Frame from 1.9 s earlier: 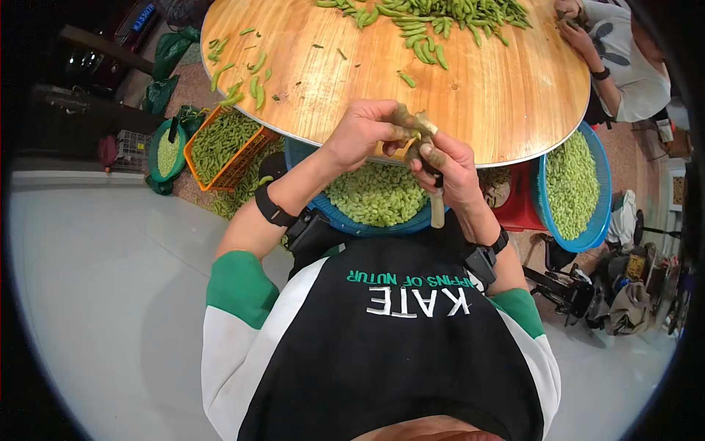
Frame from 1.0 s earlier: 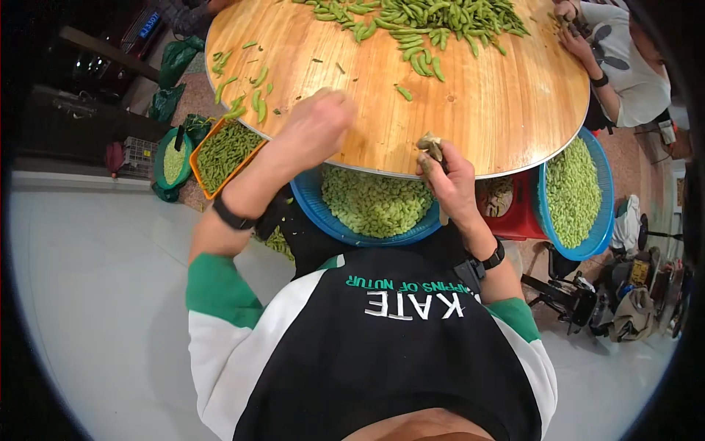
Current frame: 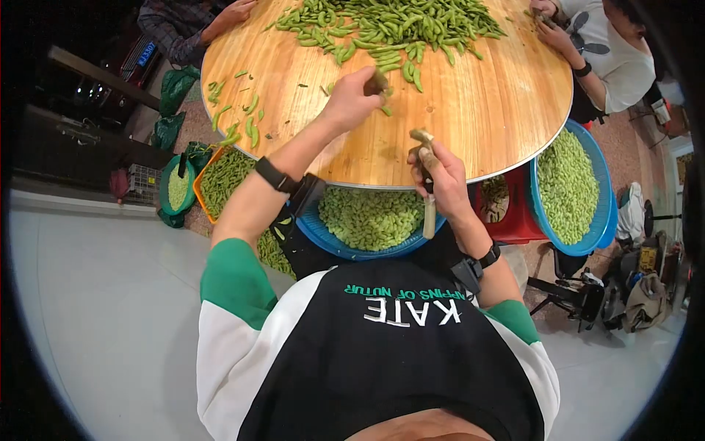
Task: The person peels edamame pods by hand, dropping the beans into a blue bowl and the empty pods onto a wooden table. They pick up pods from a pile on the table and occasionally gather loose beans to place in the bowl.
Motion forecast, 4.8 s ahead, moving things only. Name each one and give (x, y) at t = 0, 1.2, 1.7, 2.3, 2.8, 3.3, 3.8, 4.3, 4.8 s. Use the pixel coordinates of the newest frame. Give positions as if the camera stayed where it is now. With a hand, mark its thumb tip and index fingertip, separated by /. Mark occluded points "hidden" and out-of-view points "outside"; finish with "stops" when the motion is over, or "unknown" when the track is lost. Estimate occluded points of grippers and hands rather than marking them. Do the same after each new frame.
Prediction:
small knife with cream handle: (428, 196) (421, 221) (418, 212) (401, 182) (408, 180) (419, 197) (430, 214) (421, 209) (415, 216)
green edamame pod: (384, 90) (395, 156) (393, 162) (388, 165) (380, 185) hidden hidden hidden hidden
green edamame pod: hidden hidden hidden hidden hidden hidden hidden (406, 135) (394, 144)
left hand: (381, 98)/(380, 89) (388, 161)/(382, 156) (385, 162)/(388, 170) (375, 184)/(378, 171) (371, 187)/(378, 162) (290, 192)/(294, 187) (397, 74)/(399, 69) (398, 145)/(397, 142) (384, 150)/(385, 154)
right hand: (424, 151)/(413, 136) (414, 165)/(403, 158) (404, 172)/(395, 159) (390, 176)/(394, 158) (392, 178)/(397, 159) (380, 236)/(374, 203) (407, 190)/(398, 163) (419, 157)/(403, 146) (406, 159)/(392, 152)

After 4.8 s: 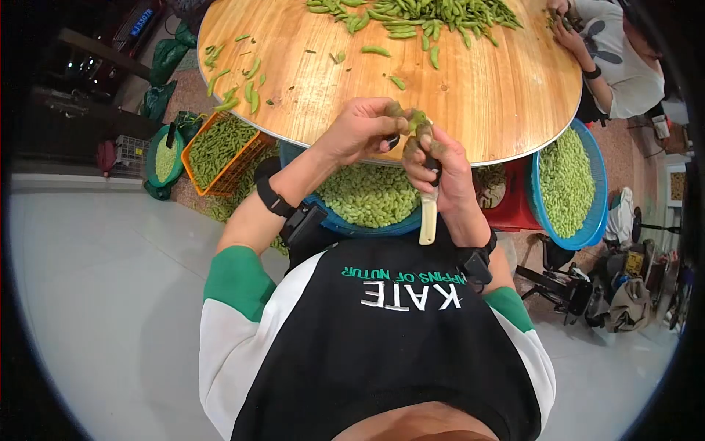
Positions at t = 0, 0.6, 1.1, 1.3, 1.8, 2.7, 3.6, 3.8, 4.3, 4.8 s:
small knife with cream handle: (431, 195) (428, 197) (432, 150) (430, 153) (420, 167) (435, 187) (418, 170) (417, 192) (440, 195) (437, 188)
green edamame pod: (414, 118) (414, 120) (407, 138) (399, 144) (394, 160) (398, 155) (390, 176) hidden hidden hidden
green edamame pod: (376, 50) (376, 50) (376, 50) (376, 50) (376, 50) (376, 50) (376, 50) (376, 50) (393, 46) (424, 122)
left hand: (404, 123)/(403, 127) (402, 128)/(404, 132) (396, 148)/(392, 148) (389, 151)/(387, 151) (386, 167)/(389, 166) (394, 163)/(393, 157) (380, 183)/(379, 177) (286, 182)/(286, 179) (387, 53)/(385, 46) (418, 133)/(418, 131)
right hand: (426, 135)/(411, 126) (431, 136)/(417, 128) (411, 142)/(418, 120) (407, 147)/(412, 129) (406, 162)/(408, 146) (412, 164)/(412, 149) (404, 167)/(412, 158) (403, 194)/(400, 177) (428, 152)/(416, 133) (436, 137)/(420, 129)

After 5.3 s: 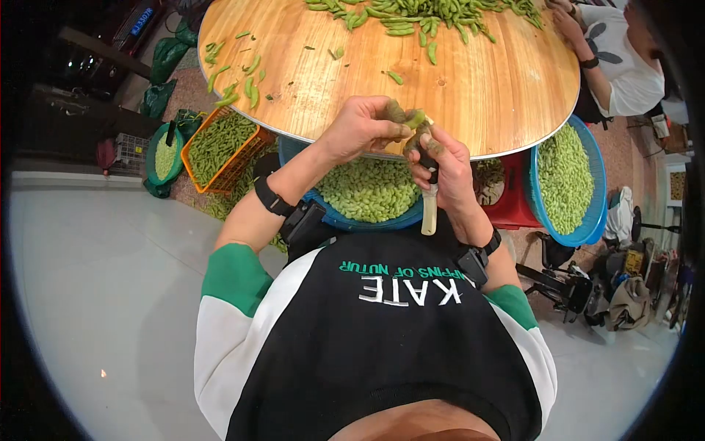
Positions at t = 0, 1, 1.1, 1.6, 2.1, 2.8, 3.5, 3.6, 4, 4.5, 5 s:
small knife with cream handle: (431, 189) (428, 188) (426, 188) (428, 190) (419, 179) (437, 181) (444, 159) (440, 155) (440, 156) (429, 165) (428, 172)
green edamame pod: (415, 120) (409, 128) (409, 130) (412, 143) hidden hidden hidden hidden hidden hidden hidden
short green edamame pod: (394, 77) (394, 77) (394, 77) (394, 77) (394, 77) (326, 51) hidden hidden hidden hidden hidden
green edamame pod: hidden hidden hidden hidden hidden hidden hidden hidden (366, 37) (413, 95) (407, 110)
left hand: (405, 128)/(402, 125) (398, 129)/(400, 138) (396, 135)/(398, 139) (391, 153)/(395, 144) (295, 114)/(307, 97) (325, 50)/(321, 46) (275, 49)/(275, 44) (317, 30)/(316, 27) (359, 38)/(353, 37) (401, 101)/(402, 98) (401, 119)/(401, 113)
right hand: (427, 136)/(413, 132) (423, 139)/(411, 128) (418, 138)/(411, 124) (411, 151)/(407, 135) (407, 186)/(396, 166) (417, 154)/(408, 142) (445, 117)/(431, 105) (442, 113)/(430, 100) (440, 113)/(429, 100) (430, 111)/(415, 102) (424, 123)/(409, 118)

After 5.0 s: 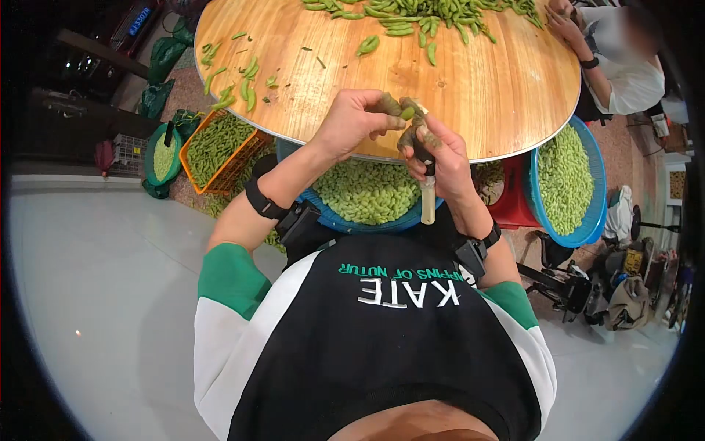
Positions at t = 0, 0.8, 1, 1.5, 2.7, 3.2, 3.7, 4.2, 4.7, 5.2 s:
small knife with cream handle: (427, 178) (416, 181) (418, 180) (428, 183) (431, 192) (438, 205) (432, 202) (426, 191) (429, 158) (430, 204)
green edamame pod: (407, 114) (396, 163) (393, 167) hidden hidden hidden hidden hidden hidden hidden
green edamame pod: (366, 43) (366, 43) (366, 43) (366, 43) (415, 121) (420, 137) (420, 123) (416, 127) (410, 153) (393, 155)
left hand: (400, 123)/(400, 117) (385, 162)/(385, 164) (382, 167)/(382, 170) (307, 67)/(310, 61) (406, 132)/(400, 125) (403, 141)/(403, 139) (407, 134)/(404, 138) (402, 135)/(403, 138) (403, 169)/(399, 164) (394, 152)/(401, 145)
right hand: (424, 128)/(408, 122) (399, 177)/(395, 150) (398, 175)/(397, 156) (409, 179)/(406, 161) (433, 138)/(416, 133) (436, 146)/(415, 143) (435, 139)/(422, 133) (420, 147)/(415, 130) (415, 153)/(417, 142) (410, 174)/(406, 167)

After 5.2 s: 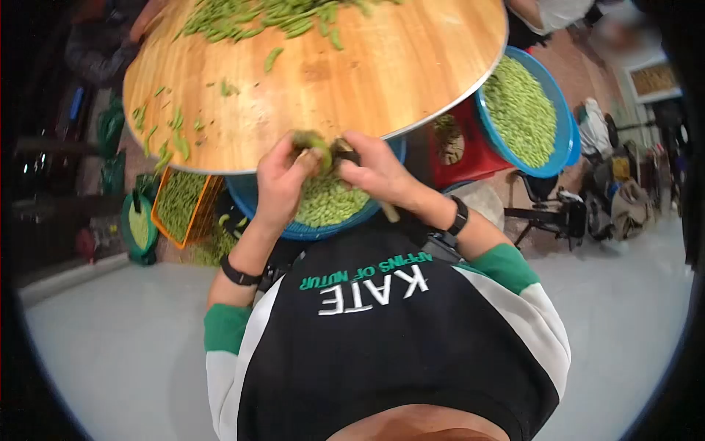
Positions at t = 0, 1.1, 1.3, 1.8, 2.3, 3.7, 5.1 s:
small knife with cream handle: (372, 187) (360, 195) (361, 189) (363, 191) (363, 191) (364, 183) (369, 185)
green edamame pod: (321, 153) (312, 157) (311, 159) (319, 164) (318, 167) hidden hidden
green edamame pod: (272, 57) (272, 57) (272, 57) (272, 57) (272, 57) (272, 57) (337, 122)
left hand: (315, 151)/(320, 142) (312, 157)/(313, 161) (311, 158)/(313, 160) (318, 165)/(323, 165) (321, 175)/(311, 168) (208, 145)/(203, 139) (312, 127)/(317, 130)
right hand: (340, 166)/(335, 159) (334, 162)/(317, 154) (337, 164)/(319, 156) (338, 164)/(321, 151) (327, 167)/(325, 162) (335, 183)/(324, 175) (348, 132)/(330, 130)

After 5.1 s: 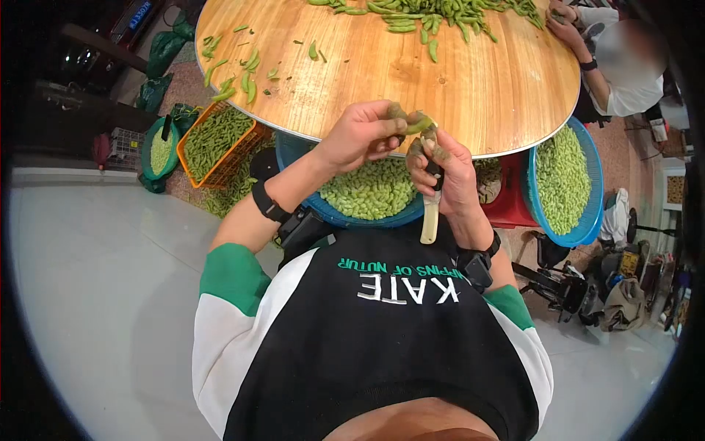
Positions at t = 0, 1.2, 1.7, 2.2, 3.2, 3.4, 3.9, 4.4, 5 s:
small knife with cream handle: (434, 195) (433, 174) (425, 156) (419, 176) (426, 196) (425, 194) (431, 172) (427, 181) (428, 187)
green edamame pod: (416, 127) (410, 130) (402, 155) (397, 175) hidden hidden hidden hidden hidden
green edamame pod: hidden hidden hidden hidden hidden hidden (393, 63) (408, 109) (413, 118)
left hand: (402, 123)/(404, 127) (398, 142)/(395, 145) (393, 165)/(388, 169) (388, 178)/(391, 177) (298, 26)/(306, 19) (368, 6)/(375, 1) (395, 70)/(388, 64) (398, 112)/(402, 114) (395, 112)/(399, 118)
right hand: (434, 141)/(418, 132) (414, 143)/(416, 119) (416, 152)/(413, 140) (412, 176)/(414, 163) (405, 166)/(403, 170) (408, 169)/(403, 166) (430, 122)/(413, 109) (427, 125)/(409, 103) (429, 135)/(412, 126)

